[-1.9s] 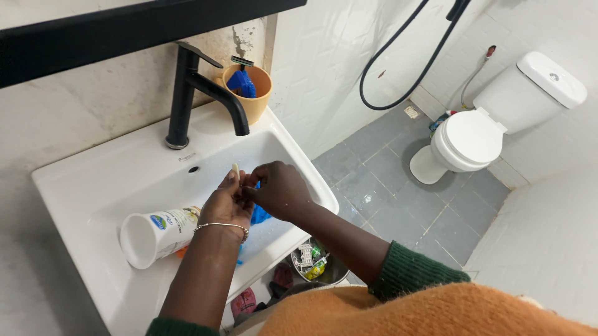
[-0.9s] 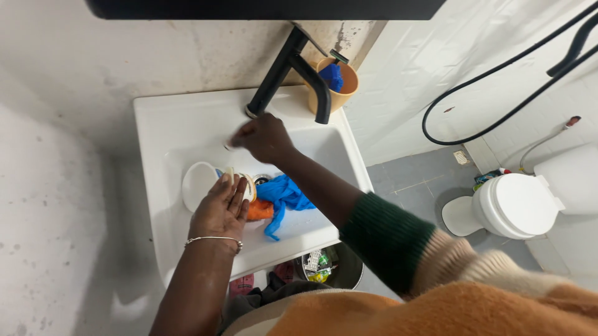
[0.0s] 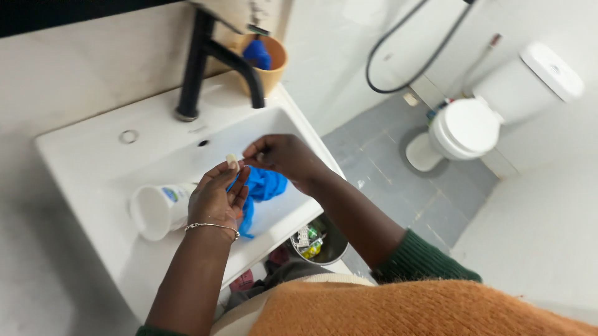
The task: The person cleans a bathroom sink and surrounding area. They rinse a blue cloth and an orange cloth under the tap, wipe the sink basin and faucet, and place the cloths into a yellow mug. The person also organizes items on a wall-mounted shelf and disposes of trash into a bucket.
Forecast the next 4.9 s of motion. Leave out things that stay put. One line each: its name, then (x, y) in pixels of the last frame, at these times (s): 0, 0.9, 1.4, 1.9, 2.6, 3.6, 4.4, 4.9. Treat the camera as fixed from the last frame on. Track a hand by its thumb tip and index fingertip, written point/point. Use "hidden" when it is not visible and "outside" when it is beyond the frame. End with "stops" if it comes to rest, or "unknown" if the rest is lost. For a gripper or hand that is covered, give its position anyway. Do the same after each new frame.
small cream soap piece: (233, 161) (507, 193) (595, 171) (597, 129) (593, 27) outside outside outside
small metal stud: (243, 157) (549, 222) outside outside outside outside outside outside
left hand: (234, 166)/(230, 164) (508, 199)/(500, 192) (596, 174)/(585, 168) (597, 131)/(589, 128) (594, 26)/(586, 27) outside outside outside
right hand: (260, 158)/(251, 155) (549, 229)/(545, 217) outside outside outside outside outside outside

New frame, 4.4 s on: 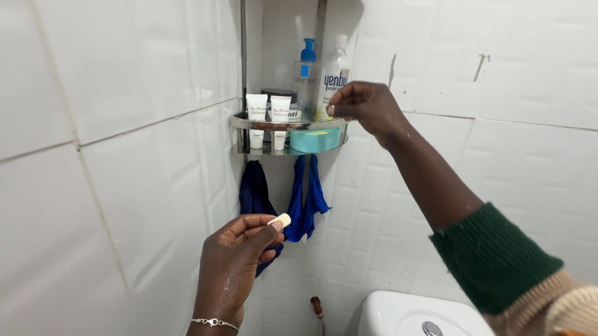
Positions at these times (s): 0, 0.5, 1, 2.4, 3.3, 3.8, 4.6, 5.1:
small cream soap piece: (280, 221) (285, 218) (288, 221) (328, 96) hidden hidden hidden hidden
small metal stud: (329, 106) (316, 112) hidden hidden hidden hidden hidden hidden
left hand: (280, 219)/(279, 224) (286, 214)/(284, 222) (289, 218)/(286, 226) (288, 205)/(291, 212) (287, 212)/(294, 221) (288, 239)/(295, 255) outside unknown
right hand: (332, 112)/(333, 105) (323, 113)/(322, 111) (321, 115)/(320, 117) (337, 91)/(340, 81) (314, 105)/(316, 104) (327, 225)/(322, 225) outside outside

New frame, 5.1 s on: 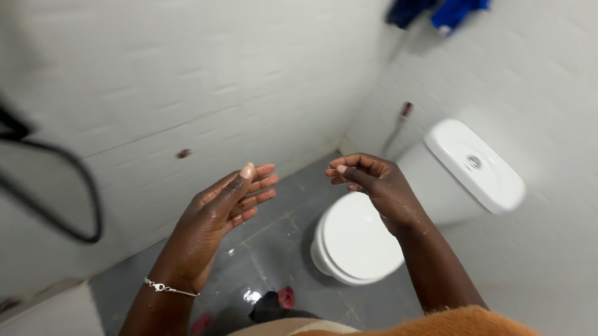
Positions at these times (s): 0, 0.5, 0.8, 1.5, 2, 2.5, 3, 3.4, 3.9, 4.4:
left hand: (243, 167)/(265, 175) outside unknown
right hand: (339, 168)/(334, 168) (150, 241)/(155, 238) outside outside outside outside outside outside outside outside

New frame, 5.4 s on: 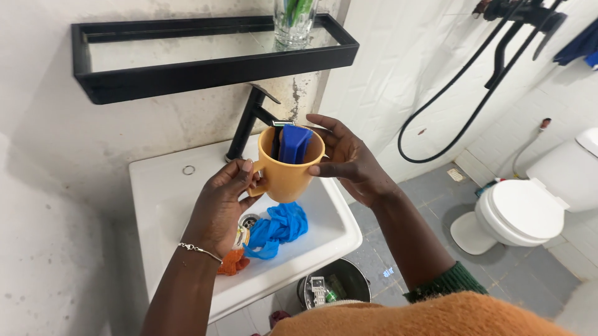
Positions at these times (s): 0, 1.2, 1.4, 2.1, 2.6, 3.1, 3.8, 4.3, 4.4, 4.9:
yellow mug with razor and blue item: (289, 163) (222, 189) (211, 187) (172, 169) (155, 152) (160, 149) stops
orange cloth: (233, 262) (233, 262) (233, 262) (233, 262) (233, 262) (254, 199) (272, 201) (275, 225) (277, 216) (276, 200)
left hand: (250, 164)/(254, 173) (189, 203)/(191, 225) (182, 209)/(189, 227) (152, 189)/(157, 200) (148, 175)/(152, 180) (222, 197)/(209, 202) (260, 187)/(273, 191) (267, 201)/(278, 206) (272, 197)/(280, 205) (263, 190)/(266, 195)
right hand: (311, 173)/(308, 118) (278, 100)/(274, 106) (266, 96)/(265, 107) (274, 97)/(268, 119) (240, 236)/(236, 230) (272, 191)/(269, 190) (260, 205)/(263, 198) (270, 202)/(269, 194) (278, 205)/(277, 191) (286, 186)/(283, 190)

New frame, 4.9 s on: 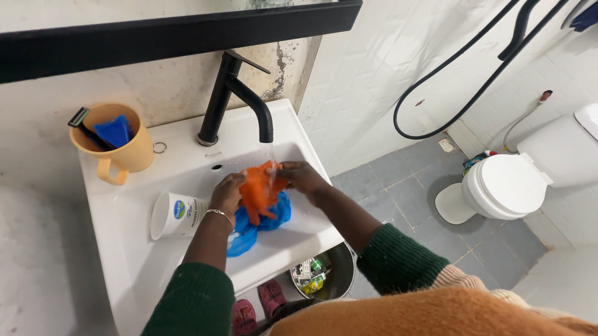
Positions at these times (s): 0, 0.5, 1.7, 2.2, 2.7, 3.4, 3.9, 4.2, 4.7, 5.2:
orange cloth: (261, 189) (262, 169) (260, 165) (247, 188) (255, 173) (261, 177) (259, 173) (252, 182) (251, 185) (234, 199)
left hand: (247, 171)/(250, 176) (245, 164)/(244, 187) (230, 184)/(230, 182) (237, 161)/(259, 169) (259, 170)/(249, 158) (260, 172)/(254, 163) (272, 180)/(253, 164) (260, 181)/(250, 169) (256, 186)/(252, 176) (228, 184)/(228, 178)
right hand: (273, 168)/(270, 171) (270, 166)/(270, 141) (284, 144)/(286, 137) (257, 195)/(259, 192) (271, 176)/(262, 162) (263, 164)/(263, 165) (283, 160)/(273, 153) (266, 171)/(262, 163) (267, 163)/(266, 165) (272, 162)/(267, 160)

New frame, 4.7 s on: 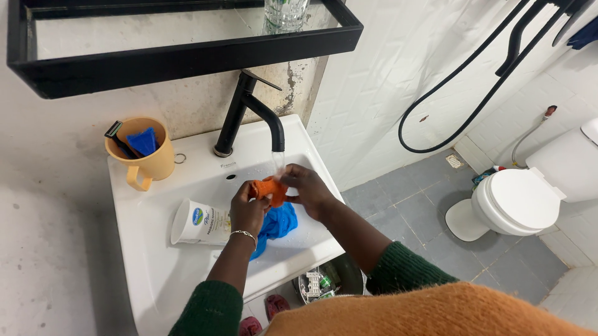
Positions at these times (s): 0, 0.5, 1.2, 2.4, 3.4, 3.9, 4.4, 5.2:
orange cloth: (269, 191) (253, 204) (252, 224) (278, 174) (243, 214) (232, 208) (300, 194) (379, 164)
left hand: (271, 196)/(267, 187) (245, 194)/(245, 190) (241, 213)/(243, 210) (280, 194)/(271, 190) (230, 199)/(236, 194) (224, 192)/(219, 188) (277, 194)/(278, 194) (351, 175)/(348, 177)
right hand: (281, 175)/(280, 176) (285, 175)/(281, 173) (271, 177)/(268, 176) (276, 167)/(274, 157) (232, 194)/(224, 188) (241, 197)/(242, 196) (313, 181)/(302, 175) (400, 164)/(384, 159)

